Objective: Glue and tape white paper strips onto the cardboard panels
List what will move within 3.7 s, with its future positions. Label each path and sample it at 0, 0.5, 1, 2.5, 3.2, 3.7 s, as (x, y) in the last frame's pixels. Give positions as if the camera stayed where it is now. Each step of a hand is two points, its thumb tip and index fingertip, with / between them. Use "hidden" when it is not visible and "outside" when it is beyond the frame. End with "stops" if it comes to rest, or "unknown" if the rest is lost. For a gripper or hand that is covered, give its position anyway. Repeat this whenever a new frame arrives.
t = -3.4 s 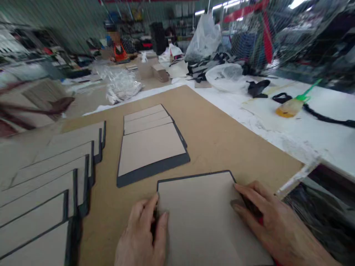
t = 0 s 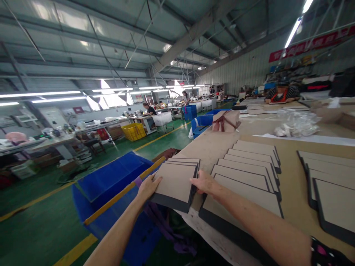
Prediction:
black-edged cardboard panel bunch: (175, 182) (175, 181) outside outside outside outside
right hand: (189, 181)/(192, 180) (189, 175)/(195, 174) outside outside outside outside

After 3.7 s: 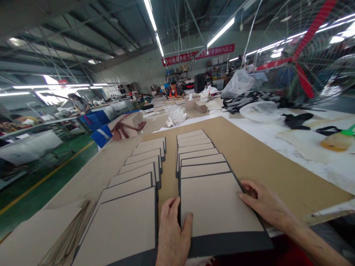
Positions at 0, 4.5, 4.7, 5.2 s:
black-edged cardboard panel bunch: (216, 203) (210, 191) stops
glue bottle with green nozzle: (339, 140) (260, 153) (253, 159) (252, 172)
left hand: (185, 213)/(180, 199) (220, 192)/(220, 197) (212, 198)/(217, 194) (215, 212)/(212, 195)
right hand: (241, 193)/(239, 187) (256, 158)/(259, 158) (252, 165)/(253, 162) (251, 177)/(252, 173)

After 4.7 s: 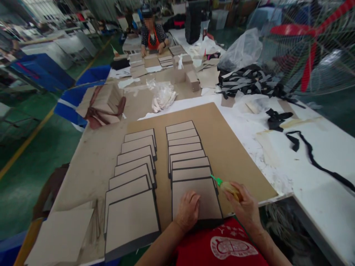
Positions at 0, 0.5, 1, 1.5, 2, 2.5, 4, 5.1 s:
glue bottle with green nozzle: (230, 190) (227, 198) (228, 197) (223, 199) (224, 198) (225, 195) (206, 199) (197, 198)
left hand: (197, 203)/(200, 198) (198, 208)/(197, 196) (197, 208)/(196, 197) (188, 210)/(189, 199) (192, 214)/(188, 194) (194, 230)/(189, 199) (197, 227)/(187, 196) (196, 225)/(187, 198)
right hand: (228, 192)/(229, 185) (225, 199)/(226, 193) (225, 199)/(226, 193) (220, 200)/(221, 194) (222, 197)/(222, 192) (222, 195)/(222, 189) (208, 201)/(205, 194) (198, 200)/(195, 193)

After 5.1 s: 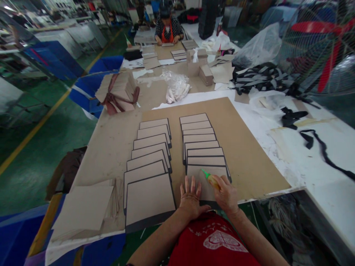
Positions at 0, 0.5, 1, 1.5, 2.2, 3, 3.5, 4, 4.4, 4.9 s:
glue bottle with green nozzle: (214, 181) (206, 180) (219, 185) (222, 185) (220, 184) (226, 172) (211, 173) (213, 172) (212, 171) (216, 167)
right hand: (215, 183)/(212, 176) (208, 181)/(204, 176) (219, 186)/(217, 180) (221, 185)/(220, 180) (219, 185)/(218, 179) (225, 173)/(225, 168) (211, 173)/(210, 168) (214, 174)/(212, 168) (213, 172)/(210, 166) (214, 168)/(214, 163)

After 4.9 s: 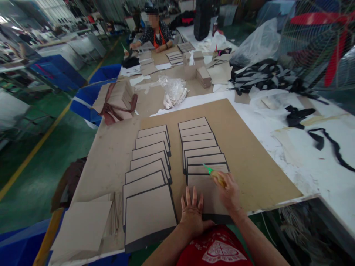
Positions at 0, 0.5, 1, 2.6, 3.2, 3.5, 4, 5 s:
glue bottle with green nozzle: (217, 177) (232, 169) (221, 169) (226, 159) (223, 158) (219, 158) (211, 158) (206, 160)
right hand: (216, 178)/(215, 173) (231, 170)/(231, 165) (219, 169)/(219, 165) (226, 159)/(228, 156) (221, 158)/(222, 154) (216, 158)/(217, 155) (208, 158)/(208, 154) (205, 159)/(203, 156)

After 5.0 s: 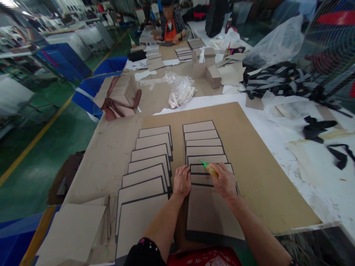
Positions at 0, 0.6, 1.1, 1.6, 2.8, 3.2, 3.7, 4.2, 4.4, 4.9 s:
glue bottle with green nozzle: (212, 171) (205, 171) (205, 173) (224, 160) (221, 156) (207, 157) (204, 158) (214, 159) (218, 156) (226, 148)
right hand: (212, 170)/(209, 166) (204, 170)/(202, 166) (203, 172)/(204, 168) (221, 160)/(223, 156) (219, 155)/(220, 153) (205, 156)/(206, 153) (203, 158)/(202, 154) (212, 159)/(212, 156) (216, 155)/(218, 152) (223, 147)/(225, 144)

